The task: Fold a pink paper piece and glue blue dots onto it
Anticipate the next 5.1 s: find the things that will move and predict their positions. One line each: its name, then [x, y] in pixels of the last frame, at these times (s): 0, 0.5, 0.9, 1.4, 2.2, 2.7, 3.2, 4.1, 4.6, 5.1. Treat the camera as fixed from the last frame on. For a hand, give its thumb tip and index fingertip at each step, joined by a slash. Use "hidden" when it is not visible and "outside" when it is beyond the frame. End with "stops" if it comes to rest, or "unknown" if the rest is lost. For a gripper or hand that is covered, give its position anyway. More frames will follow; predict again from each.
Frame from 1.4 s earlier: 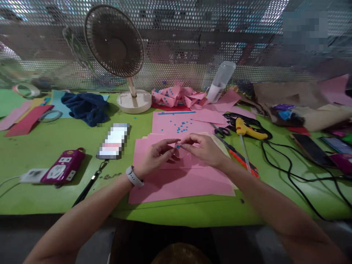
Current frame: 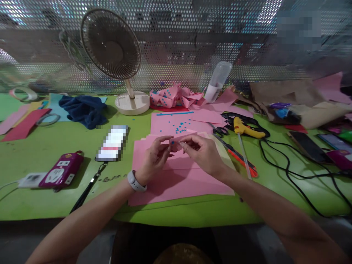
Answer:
right hand: [179, 144]/[178, 144] [183, 148]/[177, 146] [181, 151]/[174, 148] [180, 151]/[174, 150] [181, 150]/[176, 148] [181, 150]/[177, 148] [181, 149]/[178, 148] [180, 150]/[177, 150] [181, 151]/[177, 151] [183, 143]/[180, 136]

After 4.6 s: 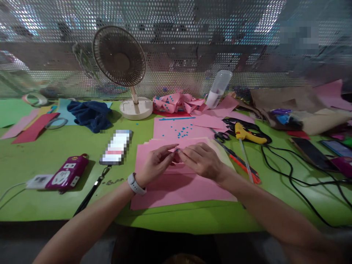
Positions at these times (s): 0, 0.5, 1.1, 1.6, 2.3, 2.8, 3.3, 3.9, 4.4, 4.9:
small folded pink paper piece with blue dot: [177, 155] [179, 152] [177, 155] [179, 157] [178, 156] [177, 156] [185, 157] [188, 163] [190, 165] [185, 157]
yellow hot glue gun: [247, 135] [247, 135] [247, 135] [247, 135] [247, 135] [247, 135] [247, 135] [247, 135] [259, 119] [212, 150]
right hand: [183, 155]/[179, 155] [186, 147]/[183, 141] [181, 151]/[179, 155] [180, 152]/[179, 156] [178, 152]/[180, 154] [178, 154]/[176, 154] [193, 147]/[194, 150] [252, 141]/[248, 130] [251, 128]/[252, 120] [202, 161]/[197, 151]

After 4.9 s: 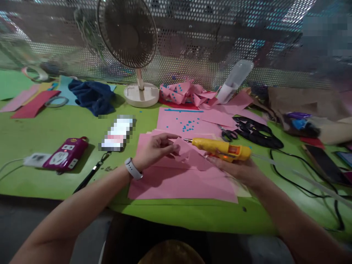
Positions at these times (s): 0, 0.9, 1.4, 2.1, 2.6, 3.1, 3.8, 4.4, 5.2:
small folded pink paper piece with blue dot: [190, 153] [187, 152] [187, 153] [187, 152] [188, 152] [188, 152] [187, 153] [189, 146] [182, 141]
yellow hot glue gun: [221, 149] [213, 149] [211, 151] [212, 150] [212, 150] [213, 150] [212, 151] [267, 130] [261, 136]
left hand: [180, 147]/[180, 139] [180, 147]/[181, 138] [181, 147]/[181, 138] [182, 148]/[181, 138] [182, 148]/[182, 139] [182, 148]/[182, 139] [181, 148]/[181, 139] [178, 139]/[174, 129] [169, 132]/[167, 125]
right hand: [208, 159]/[203, 147] [203, 158]/[198, 150] [202, 160]/[195, 151] [203, 158]/[196, 150] [203, 158]/[197, 151] [204, 157]/[197, 150] [205, 159]/[198, 151] [260, 140]/[265, 131] [205, 156]/[201, 154]

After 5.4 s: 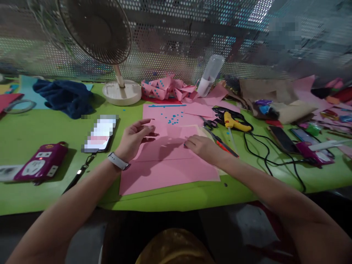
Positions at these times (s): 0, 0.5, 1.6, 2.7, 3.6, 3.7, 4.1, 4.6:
left hand: [154, 127]/[152, 121] [155, 128]/[152, 122] [167, 138]/[167, 132] [167, 140]/[167, 131] [167, 143]/[167, 130] [167, 143]/[167, 131] [168, 142]/[167, 131] [166, 139]/[165, 130]
right hand: [188, 145]/[187, 146] [190, 140]/[188, 141] [172, 138]/[168, 134] [171, 138]/[169, 136] [170, 138]/[170, 137] [170, 138]/[169, 137] [172, 139]/[170, 137] [174, 139]/[171, 135]

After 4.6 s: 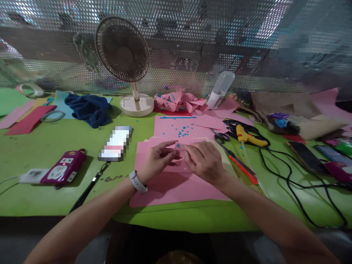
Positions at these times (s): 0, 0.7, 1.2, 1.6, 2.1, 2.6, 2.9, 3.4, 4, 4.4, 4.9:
small folded pink paper piece with blue dot: [180, 152] [180, 155] [180, 156] [180, 158] [180, 158] [180, 157] [178, 150] [180, 149] [185, 148] [185, 146] [183, 144]
yellow hot glue gun: [247, 136] [247, 136] [247, 136] [247, 136] [247, 136] [247, 136] [247, 136] [247, 136] [246, 135] [245, 135] [215, 136]
left hand: [179, 152]/[177, 143] [177, 151]/[179, 146] [177, 150]/[180, 145] [180, 152]/[179, 151] [180, 152]/[180, 153] [180, 152]/[180, 147] [174, 145]/[177, 138] [178, 149]/[174, 135] [179, 150]/[174, 153] [177, 147]/[174, 151] [176, 146]/[175, 150]
right hand: [186, 153]/[183, 148] [184, 152]/[182, 154] [183, 153]/[181, 155] [181, 155]/[178, 156] [182, 155]/[178, 156] [181, 155]/[178, 156] [184, 150]/[181, 149] [186, 148]/[182, 148] [254, 140]/[247, 132] [254, 142]/[249, 135] [208, 146]/[205, 144]

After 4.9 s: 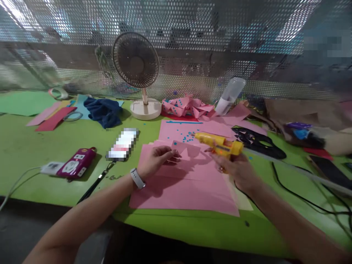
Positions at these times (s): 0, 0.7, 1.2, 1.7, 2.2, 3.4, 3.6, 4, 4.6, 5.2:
yellow hot glue gun: [220, 144] [204, 159] [203, 159] [201, 162] [198, 167] [195, 171] [195, 171] [195, 173] [218, 158] [257, 140]
right hand: [211, 154]/[208, 151] [197, 168]/[194, 163] [197, 168]/[193, 163] [197, 168]/[200, 169] [201, 174]/[197, 165] [201, 176]/[195, 165] [203, 174]/[194, 166] [203, 174]/[195, 166] [205, 167]/[205, 163] [257, 147]/[258, 139]

